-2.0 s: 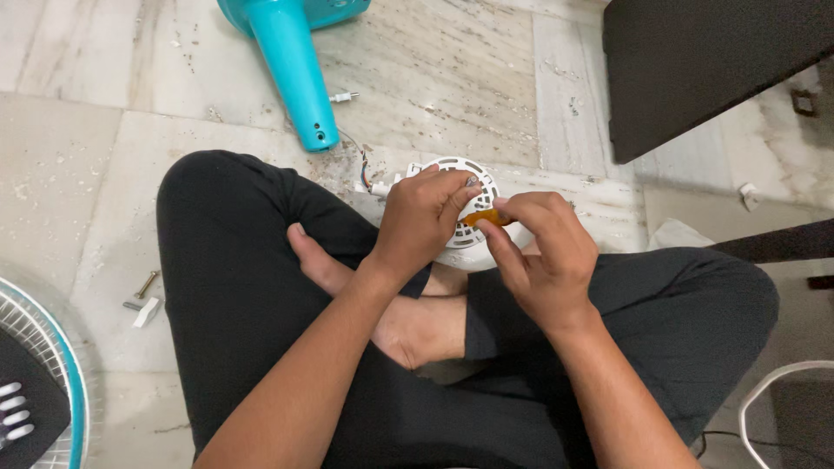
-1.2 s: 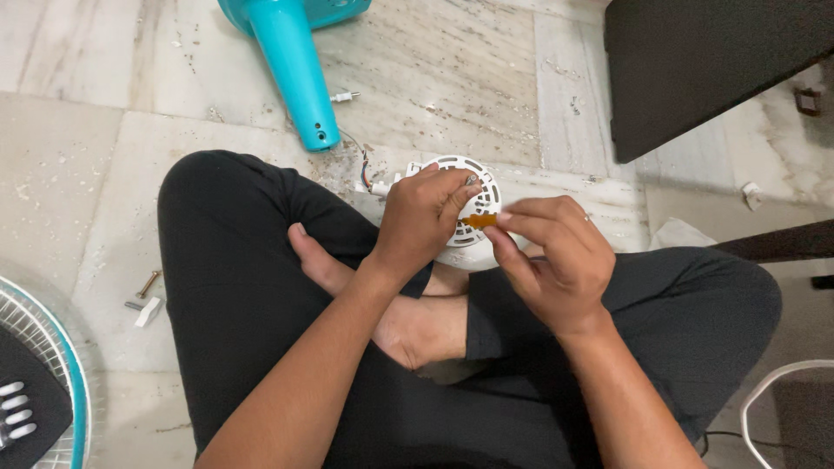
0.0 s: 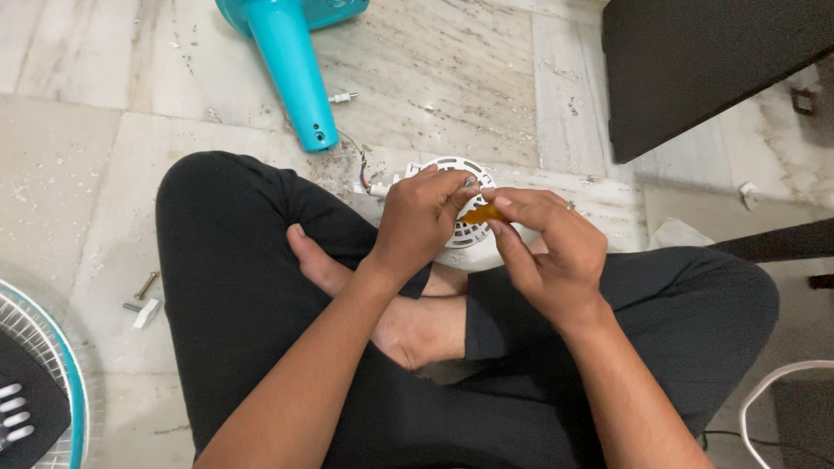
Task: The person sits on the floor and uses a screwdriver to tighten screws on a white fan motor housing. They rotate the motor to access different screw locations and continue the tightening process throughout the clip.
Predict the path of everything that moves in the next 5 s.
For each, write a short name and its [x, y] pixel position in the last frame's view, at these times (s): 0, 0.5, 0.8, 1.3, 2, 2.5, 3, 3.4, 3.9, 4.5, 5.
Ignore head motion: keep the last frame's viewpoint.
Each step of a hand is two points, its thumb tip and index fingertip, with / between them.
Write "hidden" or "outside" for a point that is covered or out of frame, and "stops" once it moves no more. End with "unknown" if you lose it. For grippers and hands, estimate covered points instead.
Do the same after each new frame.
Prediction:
yellow-handled screwdriver: [480, 214] [482, 212] [480, 214] [482, 210] [485, 209] [486, 209] [495, 209] [492, 202] stops
left hand: [476, 188]/[473, 181] [477, 187]/[475, 183] [477, 185]/[477, 180] [477, 187]/[477, 178] [475, 189]/[477, 181] [472, 185]/[479, 180] [473, 186]/[473, 182] [459, 187]/[475, 172] [464, 189]/[473, 174] [468, 189]/[477, 178] [465, 196]/[478, 183]
right hand: [491, 220]/[502, 203] [487, 218]/[506, 208] [487, 222]/[502, 209] [490, 218]/[507, 210] [468, 218]/[496, 195] [483, 213]/[478, 180] [476, 213]/[489, 191] [483, 210]/[493, 190] [471, 208]/[480, 163] [473, 212]/[493, 188] [473, 207]/[497, 183]

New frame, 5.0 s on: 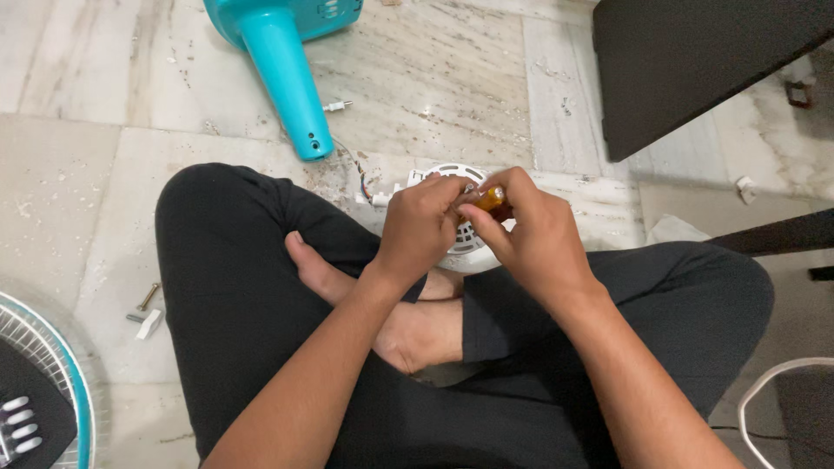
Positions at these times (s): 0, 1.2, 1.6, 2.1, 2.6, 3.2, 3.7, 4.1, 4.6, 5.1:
yellow-handled screwdriver: [485, 199] [478, 217] [486, 197] [491, 209] [484, 196] [480, 213] [471, 202] [466, 216] [490, 209] [496, 202]
left hand: [458, 201]/[470, 187] [465, 190]/[462, 187] [467, 190]/[464, 188] [463, 185]/[463, 185] [464, 187]/[466, 186] [464, 187]/[462, 188] [461, 189]/[466, 188] [458, 183]/[460, 184] [460, 194]/[466, 187] [464, 196]/[473, 188]
right hand: [464, 211]/[487, 186] [470, 230]/[468, 212] [463, 211]/[487, 196] [466, 223]/[468, 210] [455, 212]/[477, 193] [469, 229]/[466, 212] [454, 221]/[465, 203] [447, 225]/[465, 209] [470, 224]/[479, 202] [481, 215]/[483, 199]

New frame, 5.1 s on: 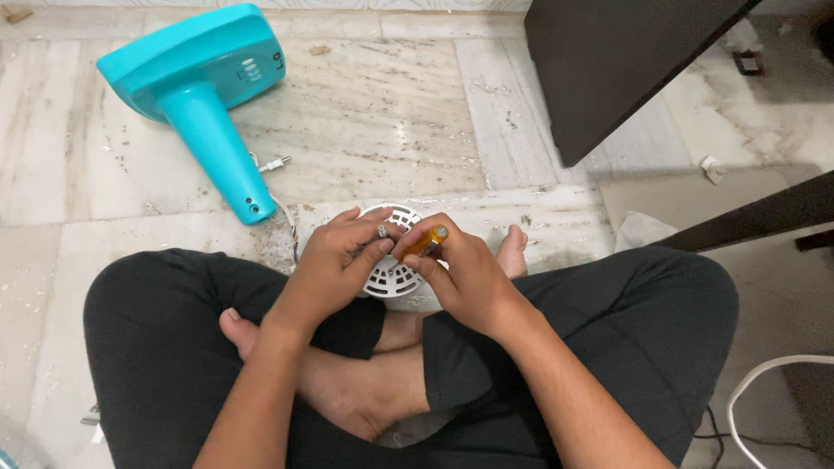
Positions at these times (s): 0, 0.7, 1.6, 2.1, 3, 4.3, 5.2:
yellow-handled screwdriver: [422, 244] [398, 249] [429, 233] [412, 232] [482, 200] [509, 197] [553, 193]
white fan motor housing: [391, 253] [392, 249] [393, 251] [396, 250] [399, 249] [374, 246] [374, 246]
left hand: [391, 242]/[401, 231] [387, 235]/[397, 230] [382, 243]/[392, 231] [392, 241]/[400, 224] [396, 250]/[399, 224] [431, 257]/[439, 234] [504, 201]/[507, 202]
right hand: [410, 259]/[409, 243] [382, 264]/[382, 230] [404, 256]/[414, 247] [390, 258]/[410, 246] [475, 196]/[478, 190] [484, 205]/[483, 206] [540, 212]/[541, 210]

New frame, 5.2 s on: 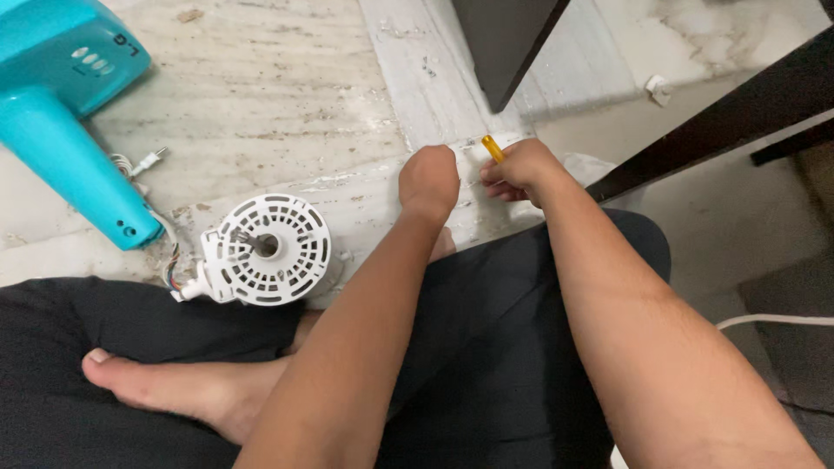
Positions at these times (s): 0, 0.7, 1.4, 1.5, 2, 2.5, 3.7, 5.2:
yellow-handled screwdriver: [495, 152] [497, 143] [381, 180] [351, 206] [338, 213] [358, 189] [355, 202] [353, 209]
white fan motor housing: [271, 250] [271, 250] [293, 270] [295, 260] [307, 248] [319, 242] [329, 240] [325, 251]
left hand: [441, 170]/[445, 170] [451, 174]/[450, 171] [259, 259]/[246, 246] [242, 267]/[229, 251] [257, 270]/[236, 252] [317, 294]/[211, 219] [322, 324]/[225, 218] [246, 276]/[247, 263]
right hand: [483, 176]/[485, 173] [483, 164]/[485, 165] [344, 201]/[338, 193] [311, 229]/[304, 215] [300, 247]/[299, 242] [325, 197]/[329, 205] [329, 202]/[327, 209] [322, 213]/[327, 221]

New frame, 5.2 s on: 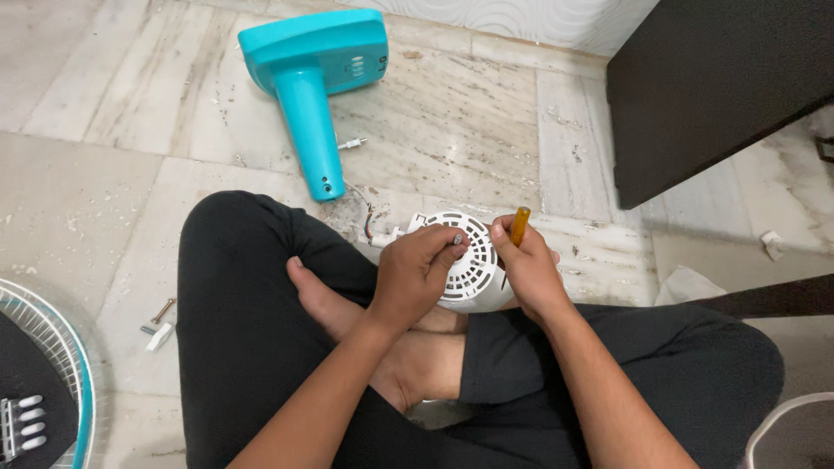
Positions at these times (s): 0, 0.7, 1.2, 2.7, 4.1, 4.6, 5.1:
yellow-handled screwdriver: [516, 233] [517, 237] [525, 242] [518, 238] [491, 269] [481, 267] [470, 288]
left hand: [462, 246]/[462, 237] [460, 233]/[455, 232] [478, 260]/[434, 211] [470, 248]/[411, 206] stops
right hand: [494, 227]/[488, 235] [497, 230]/[489, 239] [504, 231]/[497, 239] [495, 230]/[488, 234] [471, 270]/[473, 264] [471, 275]/[474, 267] [468, 289]/[470, 269]

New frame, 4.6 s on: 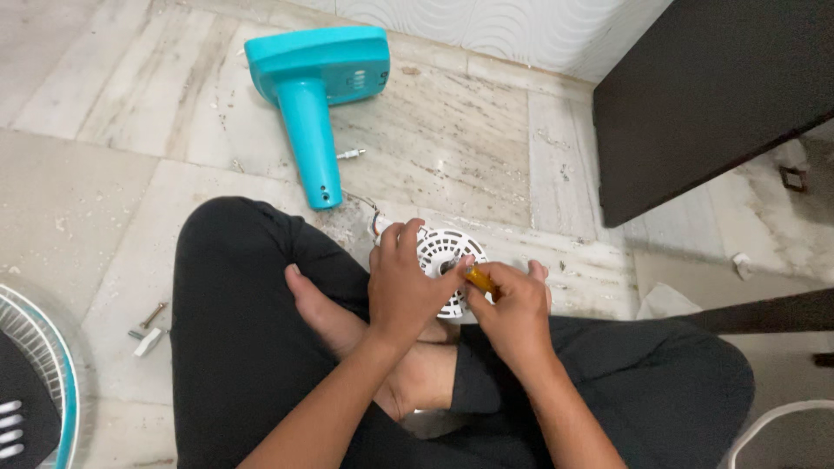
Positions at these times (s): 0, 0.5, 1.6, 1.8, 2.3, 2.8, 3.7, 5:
yellow-handled screwdriver: [478, 279] [468, 298] [492, 282] [496, 285] [480, 294] [485, 292] [507, 290] [522, 273]
right hand: [468, 287]/[472, 278] [466, 299]/[468, 281] [467, 284]/[475, 279] [469, 285]/[476, 275] [469, 302]/[475, 284] [475, 296]/[477, 280] [483, 280]/[493, 278] [508, 271]/[497, 269]

